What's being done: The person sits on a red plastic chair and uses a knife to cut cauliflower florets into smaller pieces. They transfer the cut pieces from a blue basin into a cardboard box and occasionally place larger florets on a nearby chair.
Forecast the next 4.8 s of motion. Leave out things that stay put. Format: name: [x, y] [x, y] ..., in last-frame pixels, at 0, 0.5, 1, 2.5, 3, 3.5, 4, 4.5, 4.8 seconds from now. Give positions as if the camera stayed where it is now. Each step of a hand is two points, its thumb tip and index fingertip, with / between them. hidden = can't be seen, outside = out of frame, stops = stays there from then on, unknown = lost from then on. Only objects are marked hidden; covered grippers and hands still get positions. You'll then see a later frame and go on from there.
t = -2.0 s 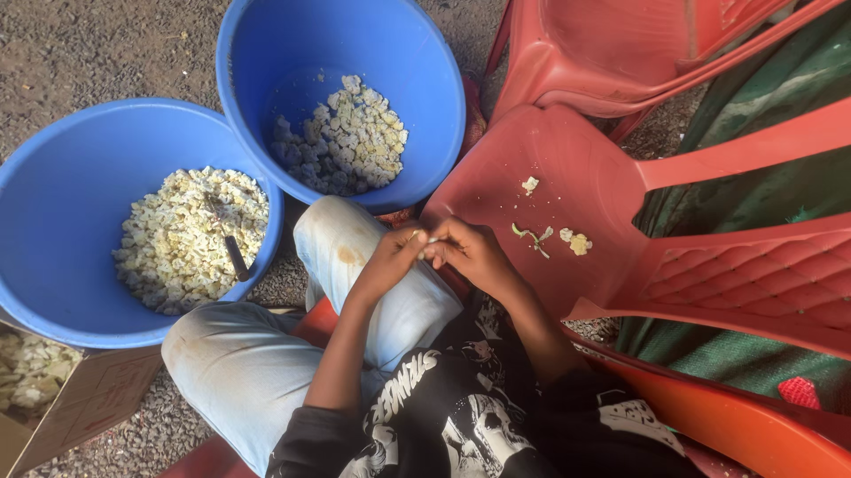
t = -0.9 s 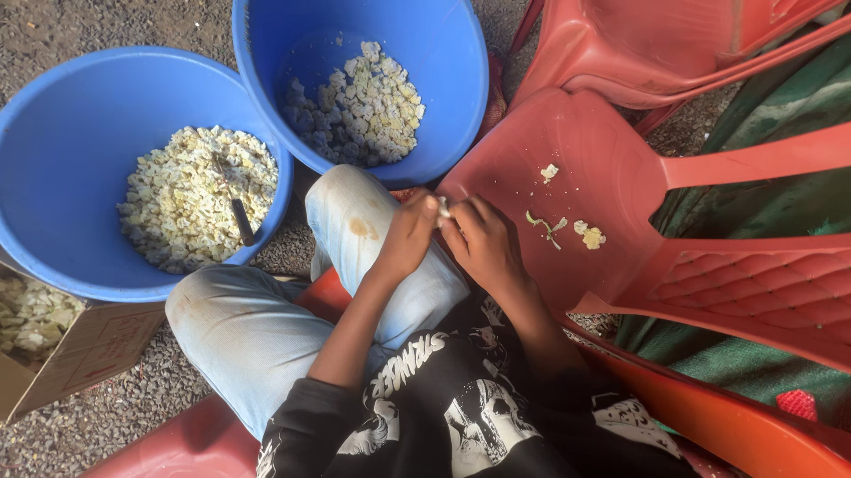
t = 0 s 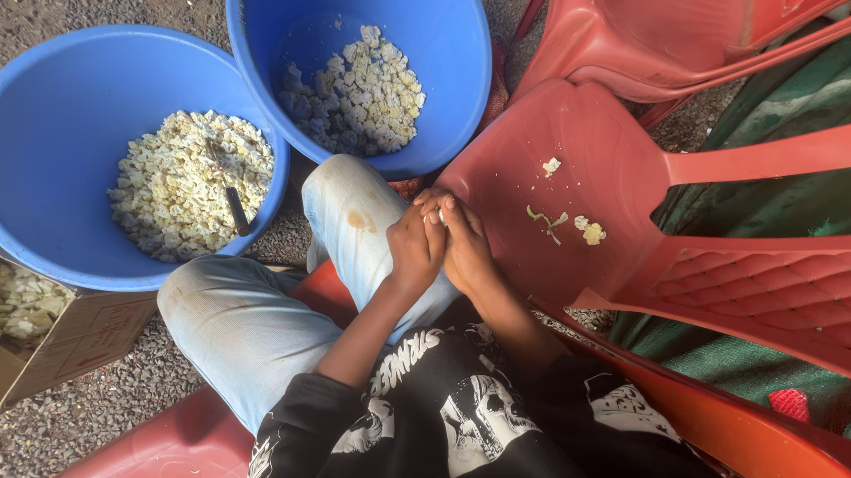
long red and black knife: [227, 186] [227, 186] [227, 186] [227, 186] [220, 192] [214, 195] [110, 147] [112, 84] [102, 86]
yellowish cauliflower floret: [593, 234] [593, 234] [593, 234] [443, 198] [190, 169] [134, 192] [91, 209] [130, 191] [96, 187]
small white cauliflower floret: [551, 166] [551, 166] [551, 166] [551, 166] [455, 157] hidden hidden hidden hidden
left hand: [435, 211]/[437, 204] [437, 208]/[440, 212] [218, 178]/[248, 155] [420, 182]/[439, 185] [192, 161]/[206, 162] [132, 198]/[134, 202] [118, 209]/[125, 203] [154, 197]/[172, 192] [121, 189]/[151, 189]
right hand: [448, 200]/[430, 215] [475, 183]/[464, 201] [388, 154]/[387, 137] [482, 175]/[474, 175] [453, 159]/[465, 157] [256, 224]/[265, 199] [189, 166]/[185, 171] [162, 160]/[176, 160] [151, 181]/[158, 185]

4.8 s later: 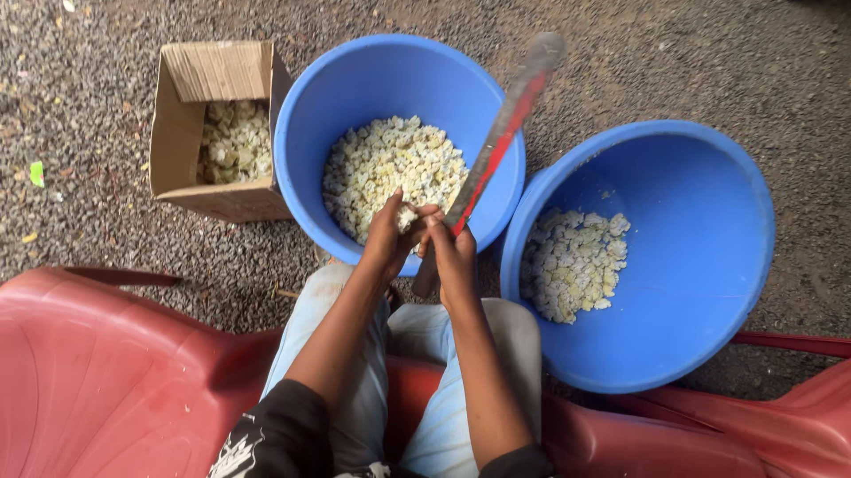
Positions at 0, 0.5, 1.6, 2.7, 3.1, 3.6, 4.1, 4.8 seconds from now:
long red and black knife: [489, 157] [425, 176] [410, 139] [419, 178] [421, 188] [588, 346] outside [728, 437]
yellowish cauliflower floret: [406, 216] [405, 216] [375, 210] [417, 231] hidden hidden hidden hidden
left hand: [395, 190]/[413, 208] [407, 192]/[428, 201] [370, 190]/[392, 185] [398, 190]/[412, 192] [336, 192]/[360, 191] [452, 229]/[460, 226] [598, 277]/[602, 275] [560, 262]/[559, 265]
right hand: [427, 219]/[424, 219] [402, 223]/[416, 217] [382, 247]/[387, 222] [408, 256]/[420, 248] [414, 247]/[431, 238] [655, 394]/[671, 392] outside [529, 308]/[542, 298]

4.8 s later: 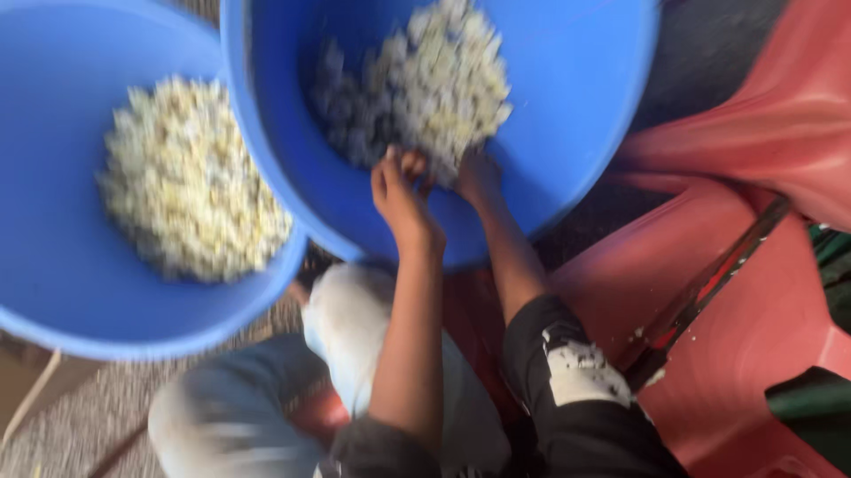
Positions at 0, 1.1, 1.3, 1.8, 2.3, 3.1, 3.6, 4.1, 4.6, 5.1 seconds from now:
handful of cauliflower florets: hidden hidden hidden [466, 118] [470, 167] [453, 165] [503, 100] [466, 173] [495, 167] [500, 167]
left hand: [389, 155]/[400, 154] [408, 154]/[414, 157] [413, 153]/[416, 154] [412, 150]/[417, 154] [470, 134]/[448, 135] [413, 139]/[454, 146] [428, 147]/[440, 147] [464, 143]/[460, 129] [498, 133]/[504, 122] [502, 135]/[501, 125]
right hand: [458, 178]/[466, 154] [486, 78]/[484, 64] [476, 115]/[484, 84] [447, 112]/[471, 112] [467, 129]/[472, 144] [474, 149]/[474, 142] [537, 78]/[509, 81] [553, 78]/[535, 88] [496, 150]/[485, 157] [487, 145]/[481, 149]

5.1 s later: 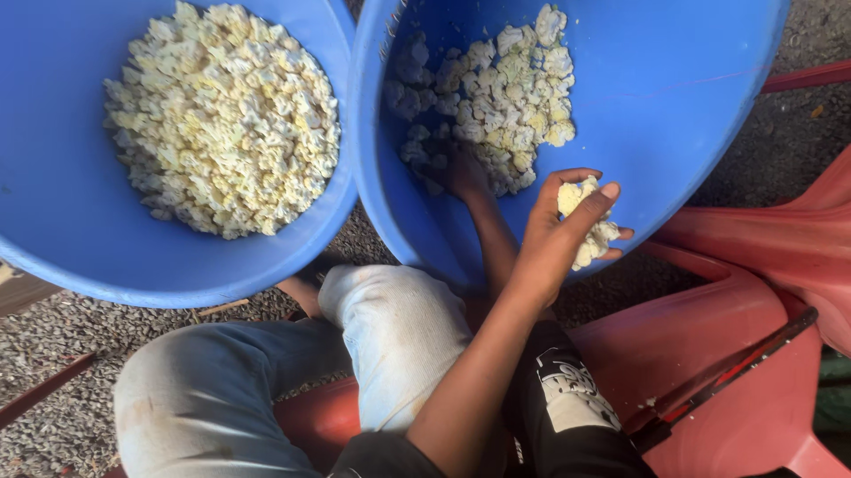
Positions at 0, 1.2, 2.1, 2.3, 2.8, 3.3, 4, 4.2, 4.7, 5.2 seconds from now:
handful of cauliflower florets: [588, 220] [563, 204] [569, 207] [566, 206] [569, 204] [576, 207] [531, 189] [685, 294] [662, 407] [662, 407]
handful of cauliflower florets: hidden hidden [523, 133] [508, 141] hidden hidden [592, 213] [743, 340] [668, 465] hidden
left hand: [610, 191]/[595, 177] [574, 168]/[560, 162] [575, 169]/[563, 159] [571, 167]/[562, 158] [573, 165]/[561, 159] [577, 164]/[567, 159] [547, 166]/[535, 148] [732, 318]/[707, 266] [708, 402]/[720, 365] [611, 268]/[589, 233]
right hand: [538, 180]/[527, 182] [489, 130]/[501, 129] [473, 126]/[497, 116] [472, 124]/[498, 111] [443, 135]/[470, 112] [437, 149]/[456, 119] [586, 193]/[626, 163] [721, 330]/[810, 317] [798, 414]/[823, 369] [428, 155]/[426, 148]

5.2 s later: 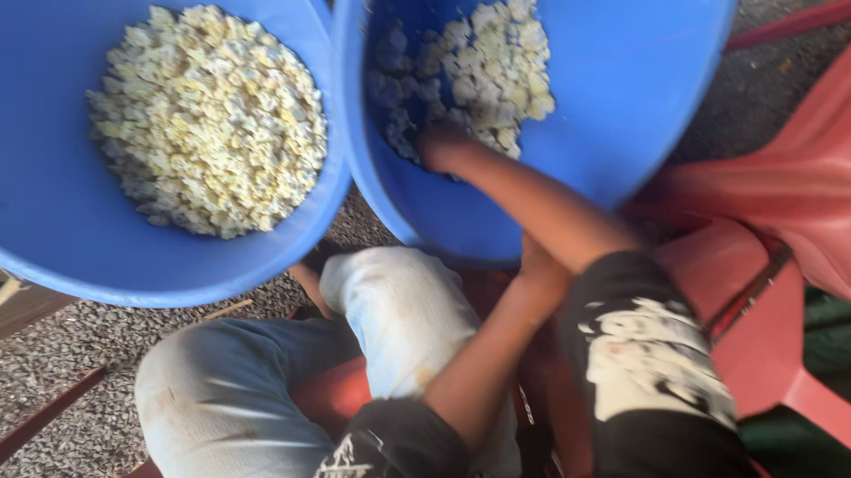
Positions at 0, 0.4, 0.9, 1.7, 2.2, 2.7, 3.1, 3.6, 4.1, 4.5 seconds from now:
handful of cauliflower florets: hidden hidden hidden [475, 83] [536, 181] [539, 175] [534, 172] [531, 171] [606, 333] [625, 383]
handful of large cauliflower florets: hidden hidden hidden hidden hidden hidden hidden hidden [775, 351] [789, 389]
left hand: [598, 240]/[576, 207] [553, 243]/[537, 220] [548, 173]/[529, 150] [501, 147]/[460, 136] [525, 153]/[522, 135] [521, 147]/[523, 132] [517, 141]/[520, 127] [508, 142]/[510, 128] [629, 310]/[625, 285] [623, 406]/[645, 358]
right hand: [413, 141]/[411, 134] [407, 164]/[389, 139] [465, 108]/[466, 86] [460, 103]/[459, 55] [443, 101]/[451, 82] [409, 70]/[431, 8] [403, 104]/[412, 58] [427, 126]/[448, 105] [747, 368]/[782, 359] [750, 388]/[789, 400]

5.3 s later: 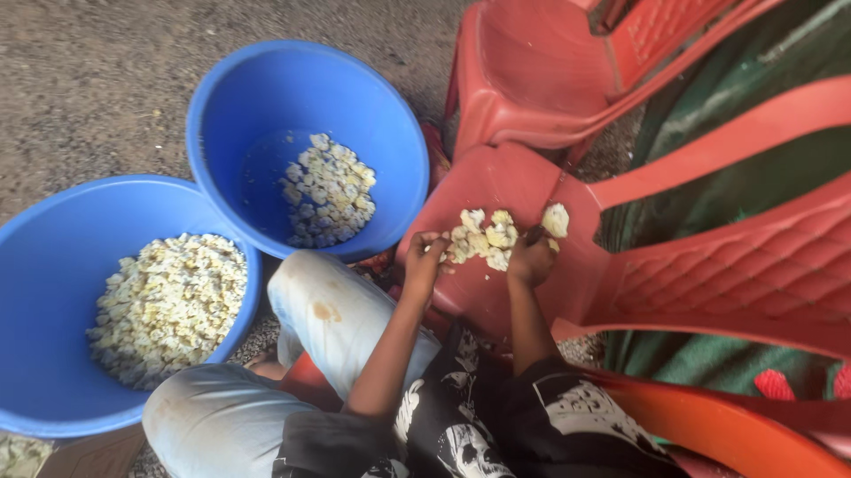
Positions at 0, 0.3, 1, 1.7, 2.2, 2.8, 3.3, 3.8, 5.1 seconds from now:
long red and black knife: [520, 163] [526, 139] [167, 299] [119, 319] [109, 334] [104, 294] outside [167, 291] [94, 346]
handful of cauliflower florets: [433, 248] [333, 259] [183, 363] [167, 354] [178, 348] [187, 343] [165, 348] [138, 354] [147, 330]
left hand: [441, 237]/[438, 234] [318, 241]/[327, 239] [152, 360]/[155, 349] [106, 357]/[155, 327] [133, 357]/[177, 327] [135, 368]/[175, 335] [113, 360]/[152, 329] [75, 375]/[136, 341] [114, 336]/[142, 322]
right hand: [523, 231]/[532, 239] [471, 212]/[485, 209] [175, 353]/[192, 344] [166, 372]/[184, 344] [173, 363]/[178, 342] [185, 323]/[197, 330] outside [185, 354]/[192, 326] [183, 350]/[169, 327]

